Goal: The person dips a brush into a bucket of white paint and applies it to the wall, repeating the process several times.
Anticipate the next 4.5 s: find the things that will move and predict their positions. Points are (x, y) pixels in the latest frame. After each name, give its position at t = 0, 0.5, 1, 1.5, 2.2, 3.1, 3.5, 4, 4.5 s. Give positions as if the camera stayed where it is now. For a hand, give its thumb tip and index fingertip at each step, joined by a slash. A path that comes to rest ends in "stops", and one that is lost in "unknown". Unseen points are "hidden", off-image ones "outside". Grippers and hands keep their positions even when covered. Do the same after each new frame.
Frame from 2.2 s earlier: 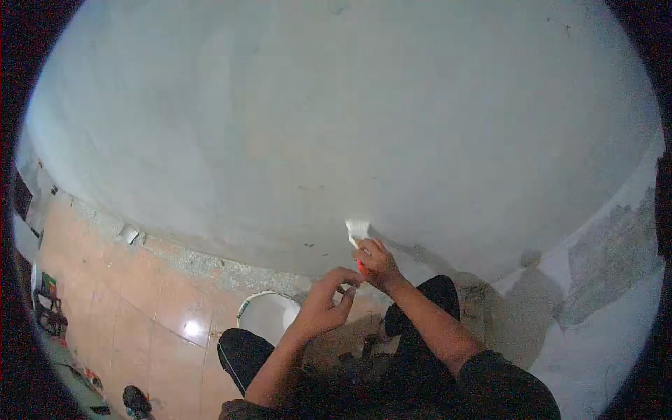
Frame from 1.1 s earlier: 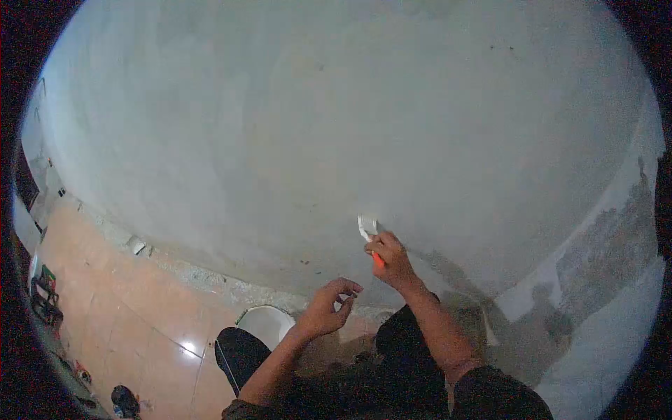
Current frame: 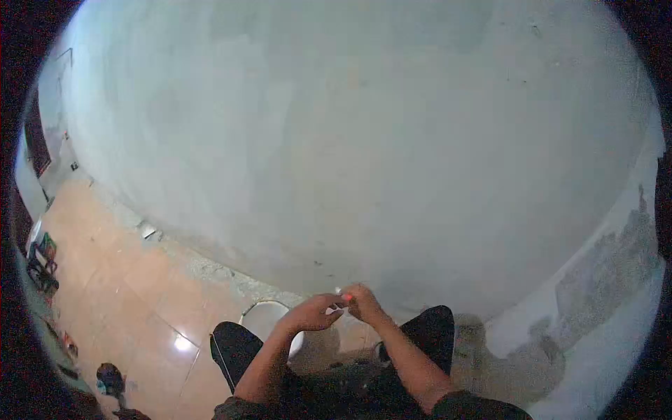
paintbrush with yellow and orange handle: (342, 296) (289, 323) (272, 332) (273, 329) (274, 333) (270, 331) (271, 333) (272, 343) (270, 348)
left hand: (341, 312)/(345, 302) (270, 319)/(268, 310) (242, 316)/(240, 310) (253, 311)/(251, 307) (238, 311)/(237, 306) (232, 302)/(232, 298) (228, 301)/(228, 296) (241, 297)/(240, 293) (243, 295)/(241, 290)
right hand: (348, 297)/(345, 292) (290, 326)/(290, 325) (266, 334)/(269, 332) (269, 333)/(268, 330) (270, 329)/(272, 330) (268, 325)/(269, 326) (267, 328)/(267, 327) (268, 345)/(268, 346) (273, 348)/(272, 349)

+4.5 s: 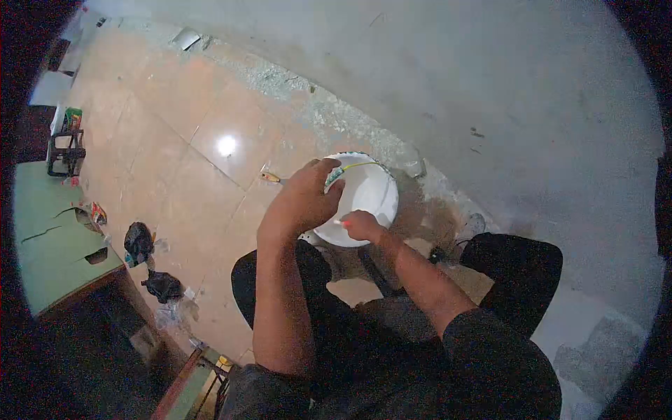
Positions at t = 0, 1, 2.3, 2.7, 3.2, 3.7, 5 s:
paintbrush with yellow and orange handle: (341, 224) (393, 202) (539, 258) (527, 248) (513, 237) (569, 222) (586, 246)
left hand: (338, 182)/(334, 165) (360, 186)/(354, 169) (459, 268)/(471, 253) (475, 294)/(477, 282) (473, 251)/(476, 240) (490, 241)/(504, 234) (551, 288)/(542, 276)
right hand: (347, 226)/(344, 224) (403, 203)/(394, 203) (530, 281)/(527, 267) (517, 264)/(517, 262) (494, 261)/(504, 245) (562, 243)/(549, 232) (579, 263)/(560, 250)

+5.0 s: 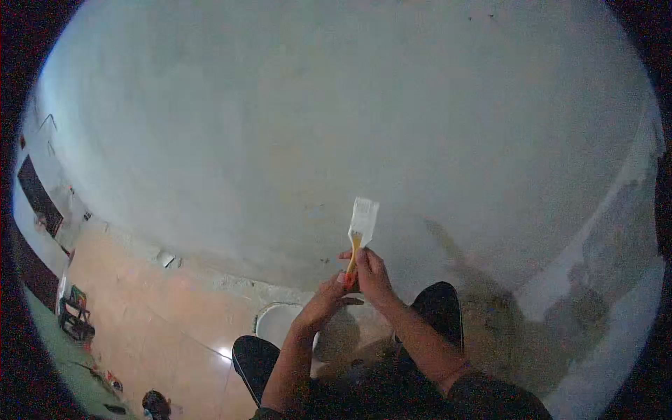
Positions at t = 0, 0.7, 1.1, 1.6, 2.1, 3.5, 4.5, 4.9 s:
paintbrush with yellow and orange handle: (357, 239) (350, 211) (353, 279) (357, 185) (360, 245) (369, 234) (372, 266) (364, 215)
left hand: (341, 274)/(356, 278) (352, 223)/(359, 237) (356, 277)/(358, 288) (356, 193)/(361, 210) (369, 249)/(371, 262) (376, 257)/(374, 255) (374, 268)/(377, 276) (365, 223)/(369, 233)
right hand: (362, 250)/(350, 257) (396, 245)/(393, 252) (393, 245)/(389, 254) (392, 246)/(389, 253) (391, 249)/(388, 257) (396, 248)/(392, 255) (403, 239)/(401, 250) (401, 245)/(400, 253)

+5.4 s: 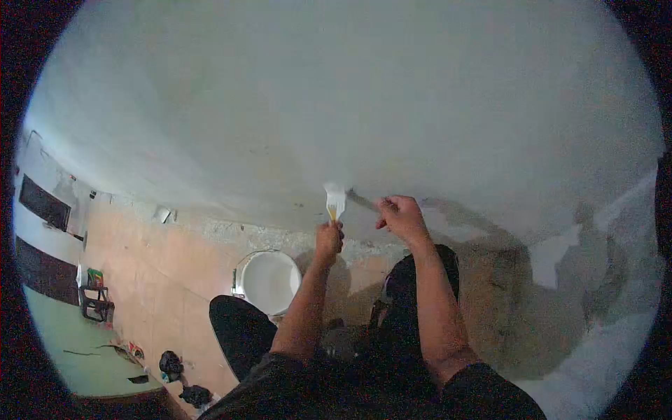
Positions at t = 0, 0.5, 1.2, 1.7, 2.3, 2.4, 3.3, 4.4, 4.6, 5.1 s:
paintbrush with yellow and orange handle: (333, 213) (342, 228) (306, 168) (324, 214) (334, 227) (339, 225) (228, 129) (167, 0) (226, 62) (247, 130)
left hand: (332, 216)/(341, 227) (344, 234)/(345, 243) (307, 185)/(325, 197) (321, 245)/(317, 222) (322, 275)/(318, 242) (315, 275)/(303, 245) (230, 280)/(211, 254) (229, 289)/(214, 265) (224, 284)/(207, 258) (204, 274)/(187, 248)
right hand: (379, 202)/(379, 209) (370, 198)/(370, 207) (370, 204)/(374, 202) (329, 240)/(324, 246) (337, 246)/(337, 250) (340, 250)/(341, 250) (260, 177)/(231, 145) (188, 17)/(174, 8) (248, 100)/(239, 92) (256, 138)/(252, 133)

